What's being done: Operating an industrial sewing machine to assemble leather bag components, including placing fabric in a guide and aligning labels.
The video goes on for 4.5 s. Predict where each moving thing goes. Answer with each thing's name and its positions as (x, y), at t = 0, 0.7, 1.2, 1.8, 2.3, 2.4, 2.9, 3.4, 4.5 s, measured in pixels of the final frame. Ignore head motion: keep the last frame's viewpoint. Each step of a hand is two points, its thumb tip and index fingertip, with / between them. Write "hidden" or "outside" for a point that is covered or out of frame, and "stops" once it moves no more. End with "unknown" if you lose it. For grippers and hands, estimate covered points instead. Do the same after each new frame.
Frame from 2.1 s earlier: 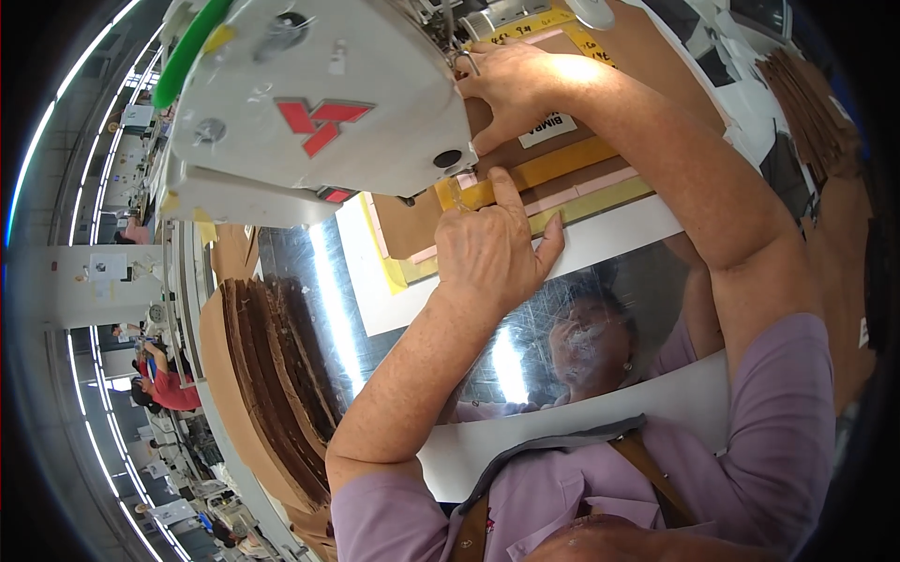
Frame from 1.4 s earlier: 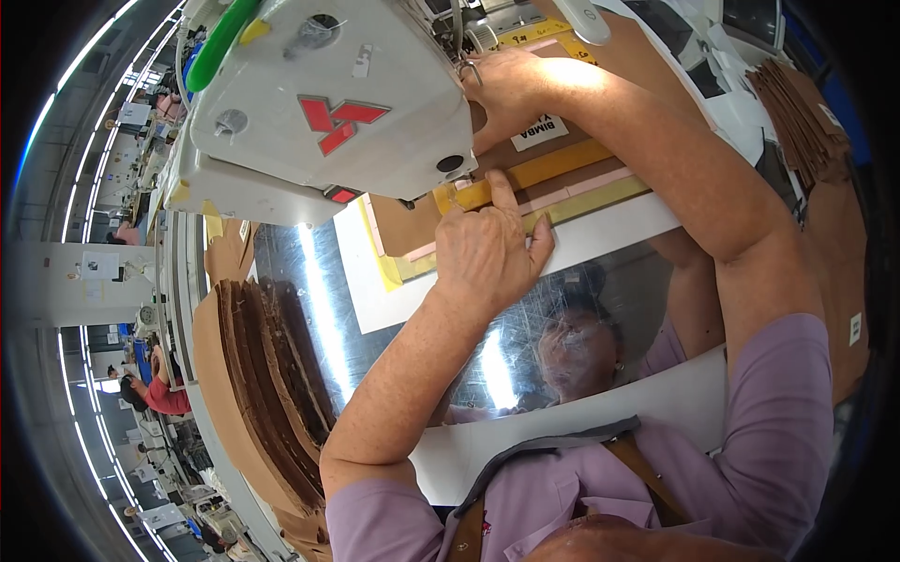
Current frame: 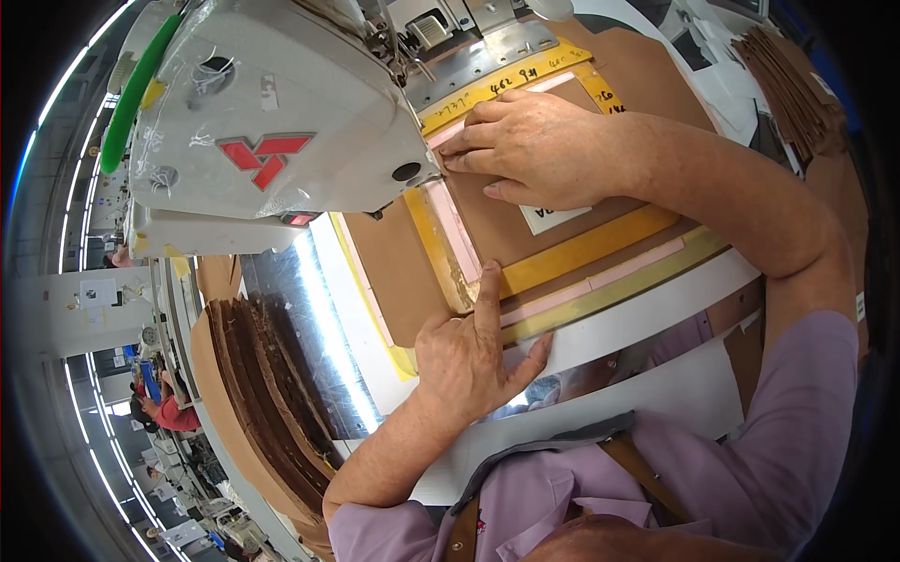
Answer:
brown bag panel with labelled pocket: (513, 225) (524, 239) (525, 210) (519, 211) (511, 206) (505, 207) (486, 213) (460, 226) (470, 238)
yellow-framed sewing template: (534, 197) (545, 208) (545, 210) (540, 211) (525, 213) (519, 214) (486, 222) (447, 237) (430, 256)
left hand: (537, 337)/(485, 262) (532, 353)/(503, 284) (536, 291)/(489, 202) (522, 292)/(478, 203) (495, 295)/(448, 220) (489, 296)/(441, 224) (461, 285)/(404, 224) (449, 273)/(395, 210) (491, 252)/(475, 182)
right hand: (485, 189)/(458, 161) (511, 232)/(471, 187) (554, 232)/(536, 163) (520, 226)/(493, 161) (557, 199)/(539, 137) (565, 198)/(546, 137) (538, 204)/(551, 153) (519, 236)/(509, 162) (530, 250)/(520, 215)

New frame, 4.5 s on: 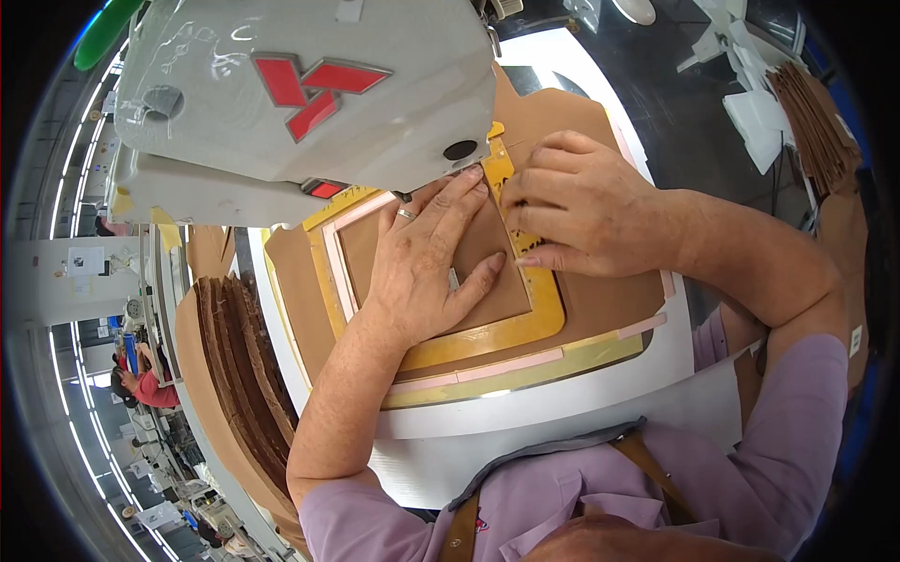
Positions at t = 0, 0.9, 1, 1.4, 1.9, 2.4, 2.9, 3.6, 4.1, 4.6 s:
brown bag panel with labelled pocket: (471, 246) (472, 253) (473, 251) (451, 225) (443, 191) (437, 179) (438, 174) (410, 152) (478, 97) (515, 83)
yellow-framed sewing template: (429, 260) (427, 264) (428, 260) (422, 239) (418, 206) (419, 185) (420, 173) (410, 172) (491, 126) (536, 108)
left hand: (490, 261)/(481, 189) (488, 274)/(484, 199) (488, 272)/(484, 193) (484, 247)/(484, 200) (484, 270)/(486, 213) (483, 256)/(471, 197) (429, 221)/(383, 195) (322, 239)/(307, 216) (337, 247)/(312, 217) (401, 200)/(369, 180)
right hand: (530, 263)/(523, 228) (545, 332)/(535, 306) (543, 328)/(536, 305) (548, 316)/(526, 289) (533, 279)/(519, 235) (527, 236)/(504, 186) (523, 214)/(499, 152) (538, 190)/(521, 130) (617, 118)/(635, 78) (639, 99)/(641, 81)

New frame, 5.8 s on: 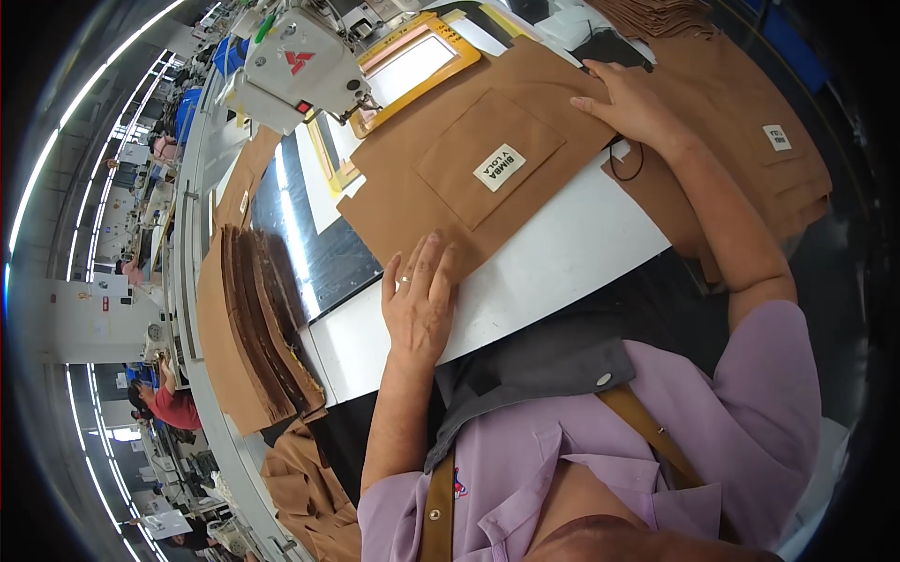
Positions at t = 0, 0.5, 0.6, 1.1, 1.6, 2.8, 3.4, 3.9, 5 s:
brown bag panel with labelled pocket: (478, 155) (509, 148) (543, 128) (724, 151) (730, 130) stops
thin white strip: hidden hidden hidden hidden hidden (446, 128) (426, 116) (421, 105) hidden
left hand: (453, 280)/(445, 255) (480, 259)/(481, 252) (505, 241)/(508, 236) (644, 291)/(671, 264) (521, 269)/(525, 246) (420, 135)/(428, 136) (388, 151)/(381, 141) (446, 151)/(401, 124) (429, 151)/(396, 124)
right hand: (579, 101)/(587, 63) (610, 67)/(594, 51) (642, 32)/(626, 14) unknown

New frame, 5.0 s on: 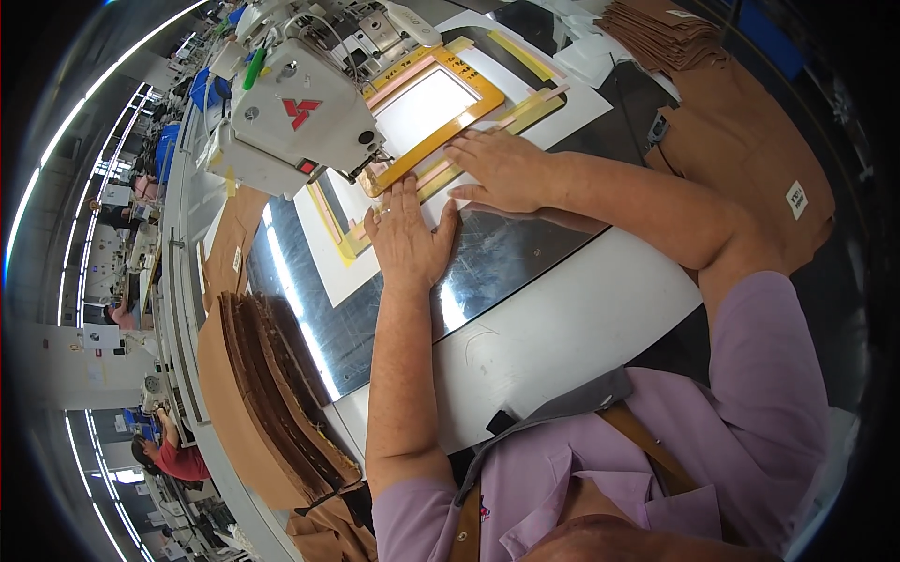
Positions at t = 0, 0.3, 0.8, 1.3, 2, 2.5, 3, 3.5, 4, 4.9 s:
plain brown bag panel: hidden hidden hidden hidden (242, 413) (242, 413) (237, 420) (236, 430) (234, 425) (469, 300)
left hand: (448, 204)/(407, 174) (451, 203)/(407, 170) (454, 204)/(410, 171) (461, 197)/(418, 165) (462, 188)/(411, 164) (293, 275)/(262, 272) (241, 380)/(236, 380) (236, 364)/(235, 368) (240, 368)/(236, 370) (516, 339)/(502, 286)
right hand: (454, 194)/(450, 149) (475, 166)/(467, 130) (491, 162)/(483, 129) (492, 170)/(482, 123) (485, 162)/(486, 116) (502, 118)/(522, 78) (507, 111)/(518, 83) (506, 110)/(514, 83) (508, 111)/(516, 83) (492, 138)/(471, 128)

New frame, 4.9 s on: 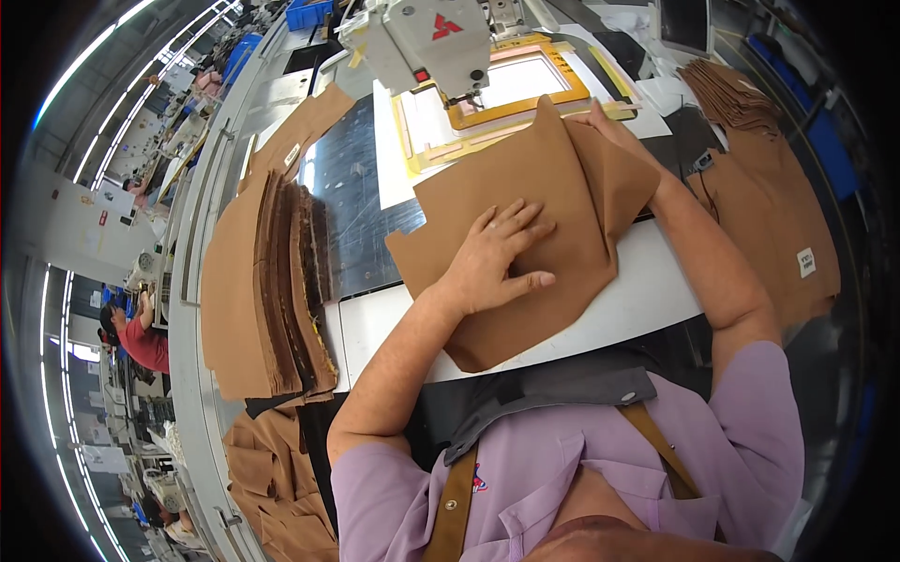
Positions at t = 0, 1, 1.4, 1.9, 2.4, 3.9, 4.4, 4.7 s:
plain brown bag panel: (520, 232) (558, 222) (548, 158) (524, 112) (521, 86) (528, 83) (535, 91) (530, 86)
left hand: (549, 281)/(550, 233) (445, 148)/(432, 157) (421, 108)/(408, 105) (412, 124)/(402, 113) (468, 178)/(432, 139) (454, 177)/(425, 131) (445, 182)/(437, 154) (436, 176)/(434, 153)
right hand: (581, 116)/(564, 108) (596, 118)/(600, 114) (571, 60)/(575, 58) (557, 23)/(561, 14) (625, 123)/(625, 92) (624, 127)/(618, 92) (616, 138)/(610, 106) (610, 136)/(606, 104)

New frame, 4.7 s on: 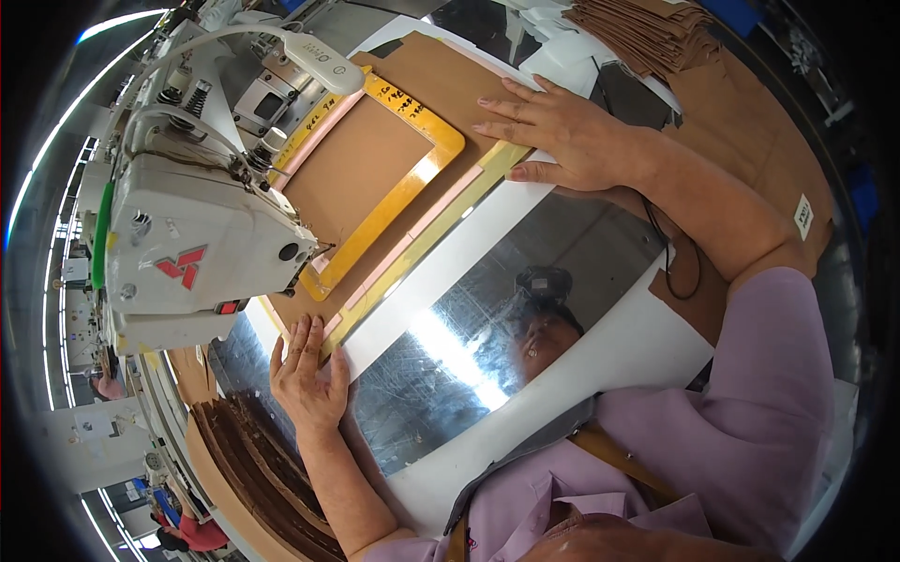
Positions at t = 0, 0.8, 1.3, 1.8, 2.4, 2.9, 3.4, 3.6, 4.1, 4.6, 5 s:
small brown pocket piece with label: hidden hidden hidden hidden hidden (679, 14) (677, 12) (660, 9) (499, 177) (497, 306) (496, 309)
left hand: (333, 349)/(315, 320) (339, 341)/(300, 319) (344, 341)/(286, 323) (349, 332)/(303, 312) (347, 338)/(303, 317) (338, 339)/(304, 322) (336, 346)/(304, 327) (334, 351)/(303, 332) (390, 330)/(352, 296) (413, 285)/(387, 274) (406, 291)/(377, 298)
right hand: (510, 177)/(482, 125) (531, 141)/(508, 93) (531, 145)/(508, 93) (533, 136)/(512, 93) (529, 144)/(510, 98) (525, 150)/(509, 105) (637, 6)/outside (639, 6)/(646, 10) (494, 226)/(506, 211) (417, 273)/(402, 246) (422, 286)/(415, 254)

